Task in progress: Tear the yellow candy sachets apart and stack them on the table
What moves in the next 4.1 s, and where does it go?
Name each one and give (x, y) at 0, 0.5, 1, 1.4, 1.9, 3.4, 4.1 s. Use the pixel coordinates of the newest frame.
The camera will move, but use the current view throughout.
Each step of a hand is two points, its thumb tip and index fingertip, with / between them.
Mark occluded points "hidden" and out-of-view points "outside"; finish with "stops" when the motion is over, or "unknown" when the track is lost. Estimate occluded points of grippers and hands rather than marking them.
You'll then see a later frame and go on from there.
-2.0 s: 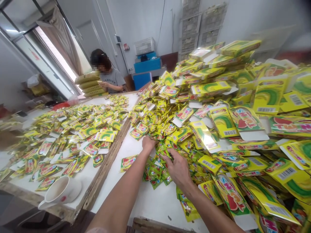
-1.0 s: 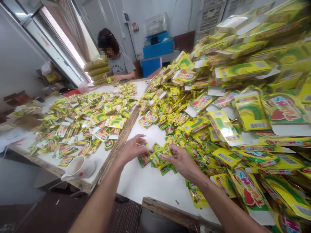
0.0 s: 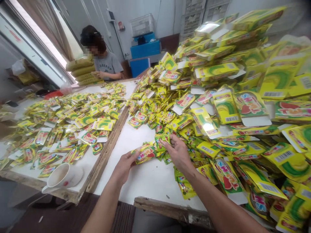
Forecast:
bunch of yellow candy sachets: (163, 140) (161, 143) (159, 145) (157, 145) (157, 145) hidden hidden
left hand: (140, 150)/(144, 151) (143, 154)/(142, 149) (143, 154)/(142, 150) (144, 154)/(143, 150) (143, 152)/(142, 149) (148, 152)/(144, 148) (102, 106)/(86, 103)
right hand: (162, 140)/(166, 143) (159, 144)/(166, 148) (155, 146)/(169, 151) (156, 147)/(171, 151) (157, 148)/(161, 147) (153, 153)/(155, 144) (163, 142)/(164, 136)

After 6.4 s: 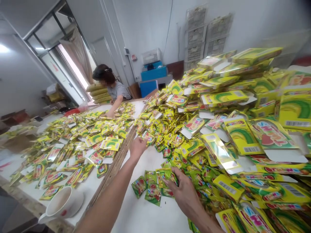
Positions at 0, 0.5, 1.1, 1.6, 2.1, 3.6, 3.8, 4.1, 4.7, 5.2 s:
yellow watermelon candy box: (148, 138) (152, 148) (153, 176) (155, 185) (153, 190) hidden hidden hidden hidden hidden
yellow watermelon candy box: (140, 143) (140, 141) (142, 154) stops
bunch of yellow candy sachets: (165, 177) (166, 177) (172, 167) (171, 174) (164, 176) hidden hidden hidden hidden hidden
bunch of yellow candy sachets: hidden hidden hidden hidden hidden (161, 173) (165, 171) (166, 175) (162, 184) (159, 188)
left hand: (150, 139)/(147, 143) (157, 154)/(146, 144) (152, 173)/(150, 170) (156, 183)/(153, 177) (154, 184)/(153, 175) (149, 173)/(142, 174) (146, 171)/(143, 167) (141, 174)/(137, 173) (154, 186)/(151, 176) (153, 190)/(155, 194)
right hand: (165, 178)/(165, 174) (166, 176)/(165, 171) (169, 166)/(171, 159) (168, 176)/(166, 171) (165, 178)/(167, 174) (162, 174)/(160, 171) (165, 174)/(165, 169) (165, 176)/(163, 170) (161, 182)/(159, 174) (165, 189)/(160, 179)

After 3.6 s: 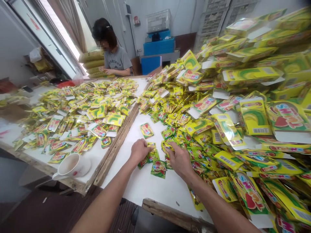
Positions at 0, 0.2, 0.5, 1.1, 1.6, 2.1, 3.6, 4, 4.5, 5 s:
yellow watermelon candy box: (147, 131) (147, 131) (147, 131) (147, 131) (147, 131) (147, 131) (158, 162) (159, 163) stops
bunch of yellow candy sachets: (167, 147) (171, 146) (173, 148) (169, 155) (165, 159) (167, 153) (174, 154) (174, 155) (168, 154) hidden
left hand: (154, 147)/(147, 147) (151, 144)/(148, 142) (146, 147)/(142, 146) (161, 156)/(158, 149) (160, 160)/(161, 163) (166, 150)/(162, 150) (163, 161)/(165, 154) (161, 162)/(163, 155) (160, 159)/(160, 152) (160, 162)/(160, 153)
right hand: (168, 148)/(166, 145) (171, 147)/(170, 144) (172, 149)/(169, 145) (169, 153)/(166, 148) (170, 160)/(167, 151) (166, 153)/(170, 149) (172, 158)/(169, 155) (173, 160)/(175, 152) (172, 153)/(172, 147) (168, 156)/(171, 151)

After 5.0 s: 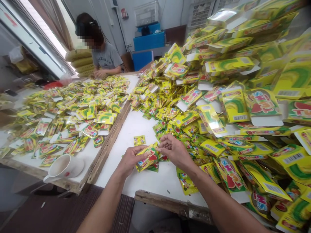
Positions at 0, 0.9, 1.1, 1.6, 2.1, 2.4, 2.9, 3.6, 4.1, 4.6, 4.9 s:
yellow watermelon candy box: (147, 158) (101, 105) hidden hidden hidden hidden hidden hidden hidden hidden hidden
yellow watermelon candy box: hidden hidden hidden hidden hidden hidden hidden (149, 140) (148, 152) (147, 157) (150, 158)
yellow candy sachet: (139, 140) (139, 140) (139, 140) (154, 151) (154, 154) (155, 151) (163, 143) (174, 130) (167, 140) (165, 142) (165, 144)
green candy sachet: (127, 159) (127, 159) (127, 159) (133, 157) (140, 156) (151, 149) hidden hidden hidden hidden hidden
left hand: (149, 155)/(150, 147) (115, 112)/(108, 108) (133, 131)/(126, 131) (140, 149)/(136, 152) (145, 152)/(141, 152) (156, 147)/(155, 148) (181, 121)/(189, 105) (151, 135)/(150, 133) (148, 146)/(148, 144) (147, 151)/(147, 148) (150, 151)/(150, 149)
right hand: (157, 149)/(160, 144) (163, 140)/(165, 135) (162, 142)/(162, 139) (156, 148)/(156, 149) (156, 150)/(157, 149) (156, 146)/(160, 147) (164, 142)/(163, 142) (173, 131)/(176, 137) (165, 141)/(166, 131) (166, 143)/(166, 133) (164, 145)/(162, 144)

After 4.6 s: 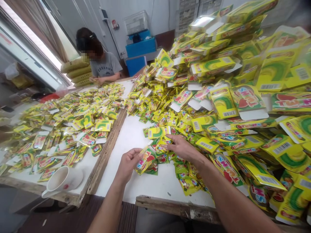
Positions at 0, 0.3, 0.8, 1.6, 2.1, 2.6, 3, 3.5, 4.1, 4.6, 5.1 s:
yellow watermelon candy box: (158, 133) (158, 133) (158, 133) (158, 133) (161, 132) (142, 148) (142, 165) (145, 168) (143, 164) (142, 166) (142, 169)
yellow candy sachet: (163, 144) (162, 146) (156, 146) hidden hidden hidden hidden hidden hidden hidden hidden
green candy sachet: (163, 157) (163, 157) (163, 157) (163, 157) (163, 157) (163, 157) (159, 154) (155, 157) hidden hidden hidden
yellow candy sachet: hidden hidden hidden hidden hidden hidden hidden hidden (166, 141) (159, 144) (156, 155)
left hand: (144, 154)/(145, 152) (147, 155)/(147, 153) (148, 152)/(148, 149) (150, 156)/(150, 152) (154, 139)/(159, 123) (147, 146)/(145, 141) (152, 163)/(152, 152) (152, 163)/(153, 157) (148, 159)/(149, 152) (151, 163)/(152, 154) (149, 166)/(152, 157)
right hand: (162, 145)/(162, 135) (160, 147)/(159, 147) (157, 145)/(154, 145) (154, 152)/(152, 142) (172, 138)/(170, 134) (167, 136)/(165, 135) (157, 146)/(156, 147) (158, 149)/(155, 147) (166, 137)/(169, 142) (157, 145)/(162, 142) (156, 155)/(158, 155)

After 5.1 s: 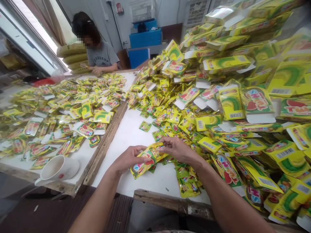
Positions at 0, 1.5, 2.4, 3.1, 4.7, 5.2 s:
yellow watermelon candy box: (144, 163) (140, 150) hidden hidden hidden hidden
yellow watermelon candy box: hidden hidden hidden hidden (178, 128) (149, 148)
yellow candy sachet: hidden hidden (168, 134) (160, 142) hidden (167, 137)
yellow-green candy sachet: hidden hidden (155, 124) (146, 141) hidden hidden
left hand: (151, 161)/(154, 152) (143, 144)/(140, 142) (158, 127)/(156, 125) (147, 137)/(143, 138) (177, 133)/(173, 131) (150, 147)/(145, 144)
right hand: (158, 150)/(160, 150) (158, 147)/(156, 134) (164, 136)/(161, 134) (162, 137)/(161, 139) (158, 150)/(155, 146) (165, 137)/(164, 135)

